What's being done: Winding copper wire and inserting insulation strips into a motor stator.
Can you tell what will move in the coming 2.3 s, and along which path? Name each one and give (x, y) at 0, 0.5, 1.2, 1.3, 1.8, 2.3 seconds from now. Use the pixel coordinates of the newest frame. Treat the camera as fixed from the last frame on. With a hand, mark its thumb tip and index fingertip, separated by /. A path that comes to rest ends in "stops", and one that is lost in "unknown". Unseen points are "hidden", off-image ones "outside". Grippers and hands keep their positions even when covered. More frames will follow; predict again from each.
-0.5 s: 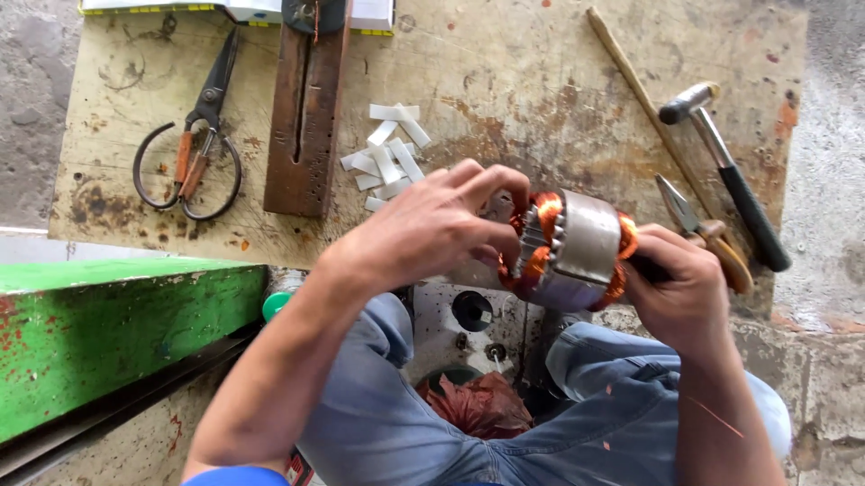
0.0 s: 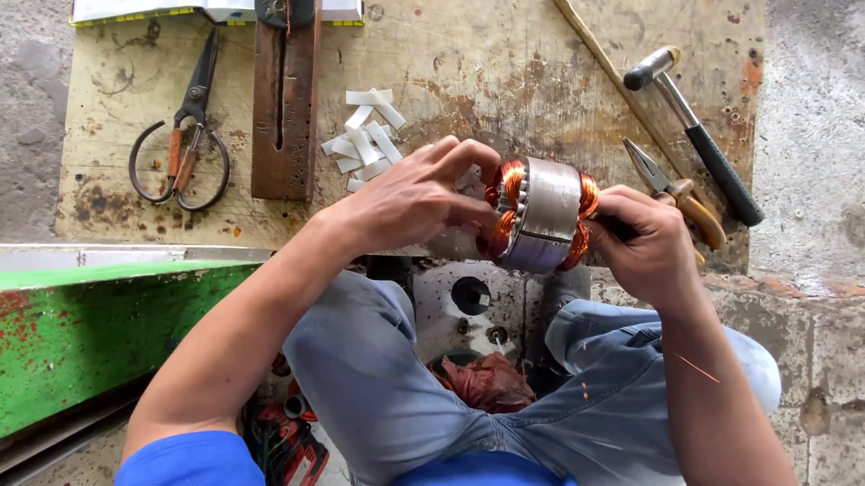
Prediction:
motor stator with copper windings: (541, 216) (544, 213) (541, 213) (540, 213) (518, 222) (522, 209)
left hand: (465, 212)/(501, 226) (467, 210)/(474, 187) (471, 214)/(476, 191) (480, 213)/(481, 194) (490, 220)/(494, 205) (512, 210)/(512, 196)
right hand: (574, 220)/(574, 212) (585, 222)/(579, 211) (578, 230)/(575, 214) (576, 229)/(577, 217) (579, 254)/(581, 233) (576, 255)/(576, 234)

